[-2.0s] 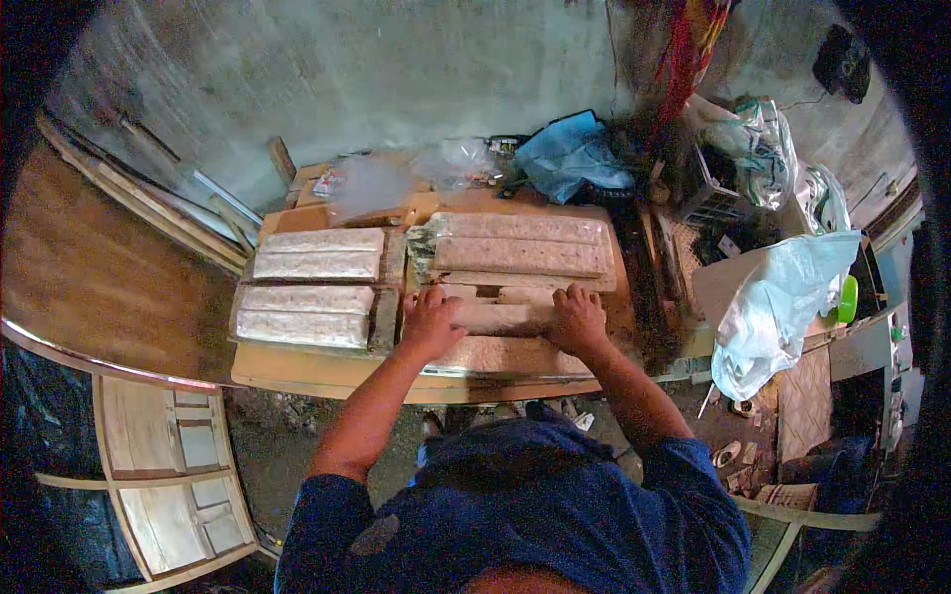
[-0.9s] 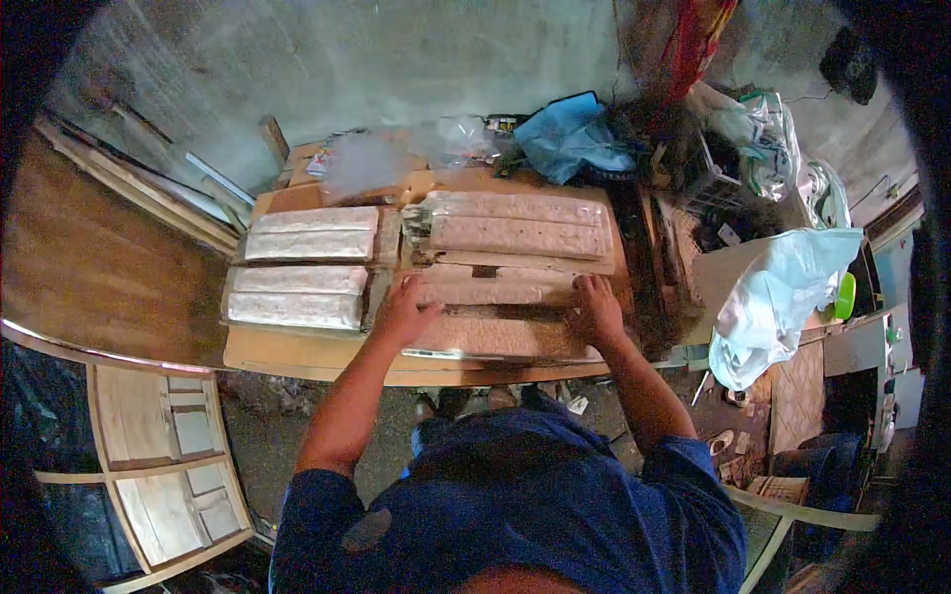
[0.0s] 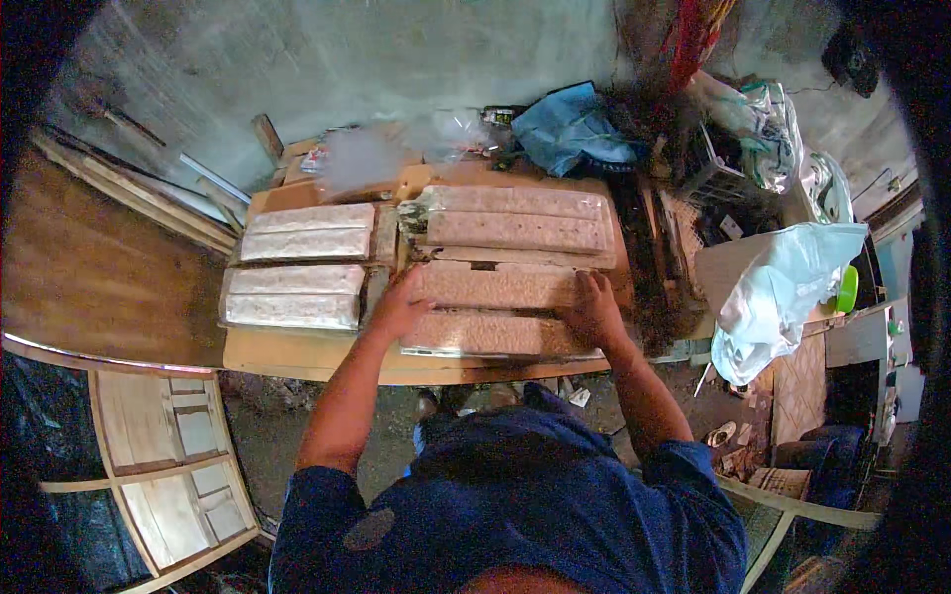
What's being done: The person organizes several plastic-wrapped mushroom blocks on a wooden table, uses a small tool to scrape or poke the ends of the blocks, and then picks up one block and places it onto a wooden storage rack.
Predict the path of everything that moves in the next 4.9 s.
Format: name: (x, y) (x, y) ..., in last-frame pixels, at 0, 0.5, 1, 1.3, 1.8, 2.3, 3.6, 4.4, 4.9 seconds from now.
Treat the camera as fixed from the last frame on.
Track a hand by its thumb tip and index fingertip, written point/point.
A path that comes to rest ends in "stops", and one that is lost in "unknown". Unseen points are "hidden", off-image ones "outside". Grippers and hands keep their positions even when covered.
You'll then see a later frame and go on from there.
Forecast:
left hand: (433, 304)/(421, 265) (425, 355)/(423, 311) (420, 312)/(406, 274) (447, 250)/(433, 225) (433, 242)/(413, 217) (440, 258)/(438, 231) (465, 221)/(460, 192) (496, 234)/(505, 197) (454, 219)/(456, 198)
right hand: (564, 311)/(582, 272) (562, 356)/(568, 315) (588, 285)/(609, 260) (590, 245)/(601, 255) (585, 237)/(582, 236) (594, 253)/(599, 232) (563, 231)/(573, 203) (515, 233)/(522, 193) (579, 223)/(584, 197)

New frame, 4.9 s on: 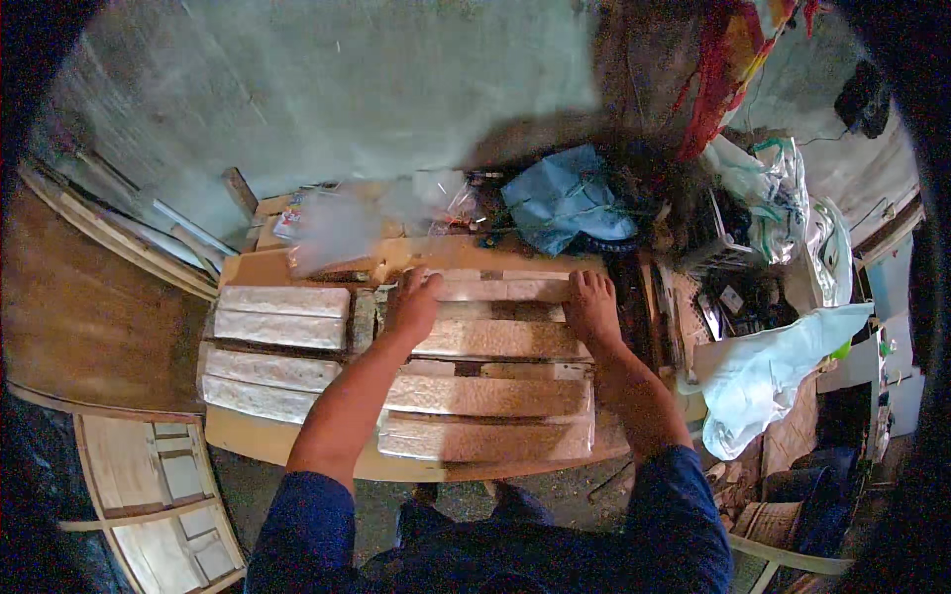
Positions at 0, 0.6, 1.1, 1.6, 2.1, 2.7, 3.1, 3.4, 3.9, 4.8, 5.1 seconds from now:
plastic-wrapped mushroom block: (264, 399) (264, 399) (264, 399) (264, 399) (264, 399) (264, 399) (264, 399) (264, 399) (272, 397) (286, 405) (274, 397)
left hand: (438, 303)/(440, 279) (442, 304)/(439, 279) (439, 354)/(443, 310) (410, 365)/(405, 327) (343, 490)/(322, 470) (323, 487)/(304, 470) (291, 492)/(275, 479) (267, 480)/(248, 463) (264, 418)/(242, 375) (252, 403)/(254, 376) (287, 419)/(288, 384)
right hand: (571, 305)/(578, 277) (574, 307)/(578, 282) (568, 350)/(570, 313) (582, 366)/(589, 328) (581, 343)/(588, 311) (489, 346)/(493, 303) (502, 343)/(502, 298) (474, 354)/(469, 310) (331, 436)/(333, 389) (343, 427)/(341, 393) (331, 426)/(321, 387)

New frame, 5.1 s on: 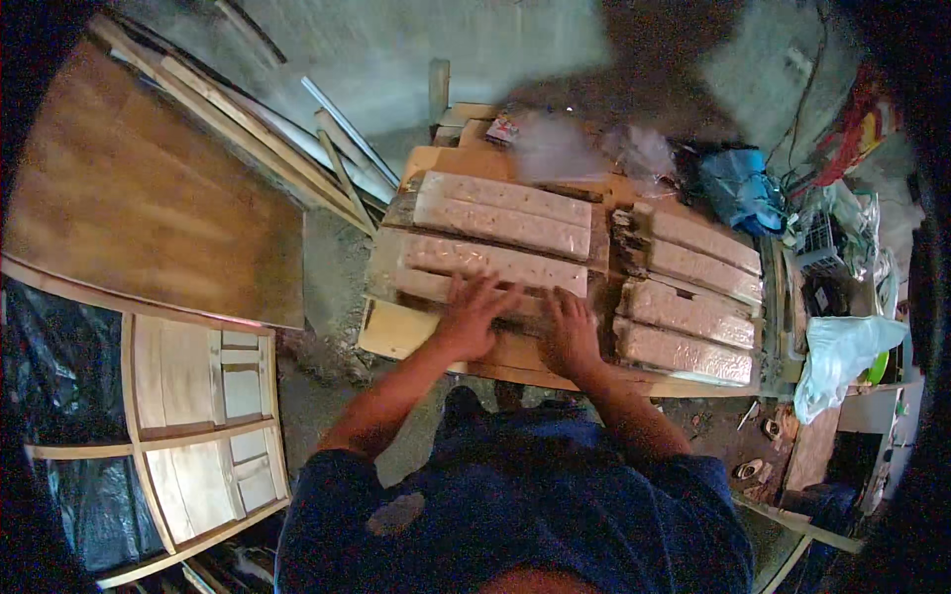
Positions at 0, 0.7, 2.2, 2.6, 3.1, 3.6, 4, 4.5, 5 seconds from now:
left hand: (493, 326)/(515, 285) (432, 306)/(410, 259) (452, 264)/(451, 230) (456, 274)/(455, 234) (482, 293)/(494, 253) (481, 289)/(476, 246) (487, 297)/(483, 256) (430, 271)/(424, 240) (426, 271)/(415, 250)
right hand: (545, 336)/(549, 293) (566, 339)/(589, 297) (547, 288)/(562, 255) (542, 291)/(562, 252) (531, 294)/(538, 257) (524, 292)/(538, 248) (523, 293)/(537, 252) (555, 290)/(565, 257) (565, 299)/(577, 277)

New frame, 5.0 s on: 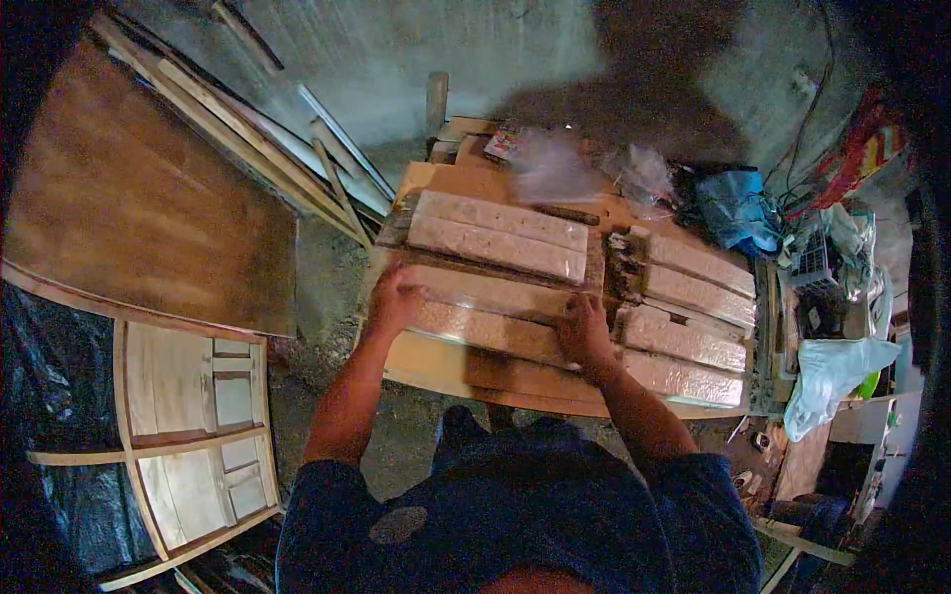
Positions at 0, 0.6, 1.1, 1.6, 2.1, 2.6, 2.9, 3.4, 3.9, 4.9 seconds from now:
left hand: (419, 291)/(408, 269) (416, 291)/(405, 264) (404, 312)/(387, 287) (397, 303)/(382, 279) (408, 297)/(396, 274) (409, 269)/(399, 241) (435, 233)/(433, 205) (445, 262)/(448, 226) (441, 264)/(452, 224) (439, 251)/(444, 236)
right hand: (559, 321)/(571, 299) (562, 324)/(580, 297) (555, 359)/(582, 326) (554, 353)/(582, 319) (563, 341)/(588, 317) (580, 287)/(602, 267) (558, 252)/(575, 230) (538, 277)/(550, 246) (557, 271)/(550, 241) (555, 267)/(557, 252)

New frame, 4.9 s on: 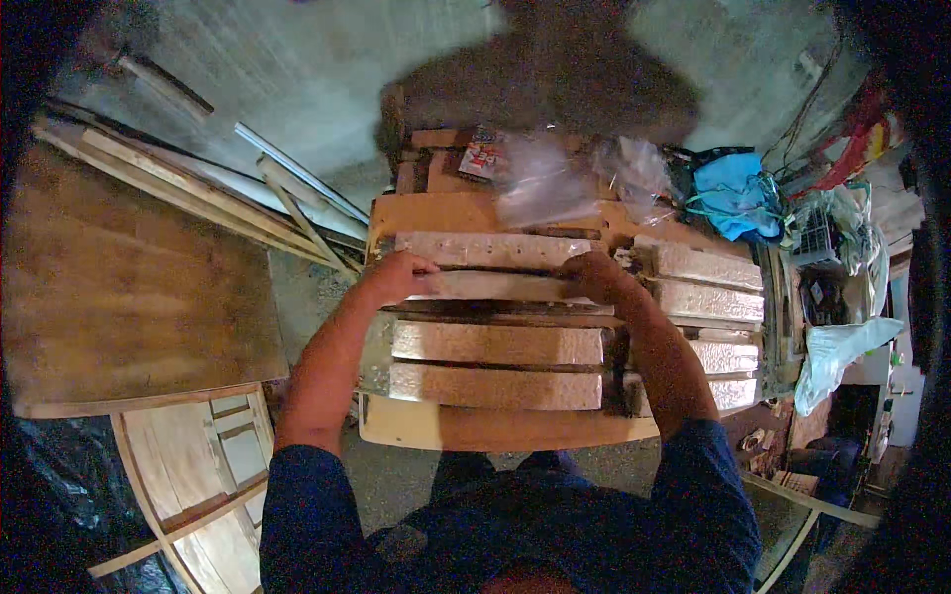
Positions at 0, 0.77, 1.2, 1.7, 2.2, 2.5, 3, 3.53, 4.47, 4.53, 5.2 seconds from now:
left hand: (434, 296)/(436, 276) (444, 303)/(443, 258) (416, 288)/(410, 258) (418, 279)/(409, 252) (417, 279)/(403, 260) (404, 278)/(391, 256) (457, 257)/(451, 228) (458, 277)/(454, 236) (423, 261)/(417, 233) stops
right hand: (563, 298)/(563, 279) (571, 299)/(584, 259) (578, 291)/(588, 259) (584, 280)/(594, 269) (597, 275)/(597, 270) (589, 274)/(607, 263) (543, 268)/(545, 231) (554, 272)/(566, 235) (572, 268)/(585, 234) (575, 266)/(589, 232) (580, 269)/(595, 255)

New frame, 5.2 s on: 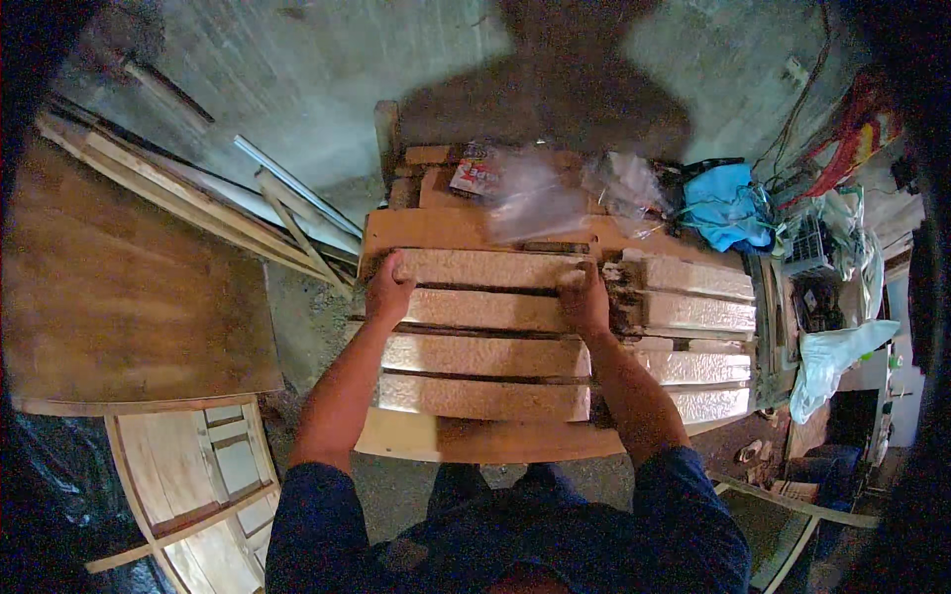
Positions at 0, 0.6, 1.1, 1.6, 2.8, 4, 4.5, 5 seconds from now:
small knife: (556, 247) (556, 247) (556, 247) (556, 247) (542, 242) (543, 248) (545, 240) (611, 247)
left hand: (410, 280)/(395, 253) (400, 309)/(383, 280) (418, 325)/(397, 287) (415, 324)/(392, 288) (358, 484)/(346, 472) (418, 330)/(416, 294) (341, 451)/(318, 442) (356, 468)/(335, 457)
right hand: (562, 282)/(577, 269) (556, 314)/(581, 286) (550, 316)/(576, 287) (553, 313)/(575, 292) (561, 248)/(568, 246) (523, 313)/(520, 280) (565, 249)/(564, 242) (623, 274)/(627, 247)

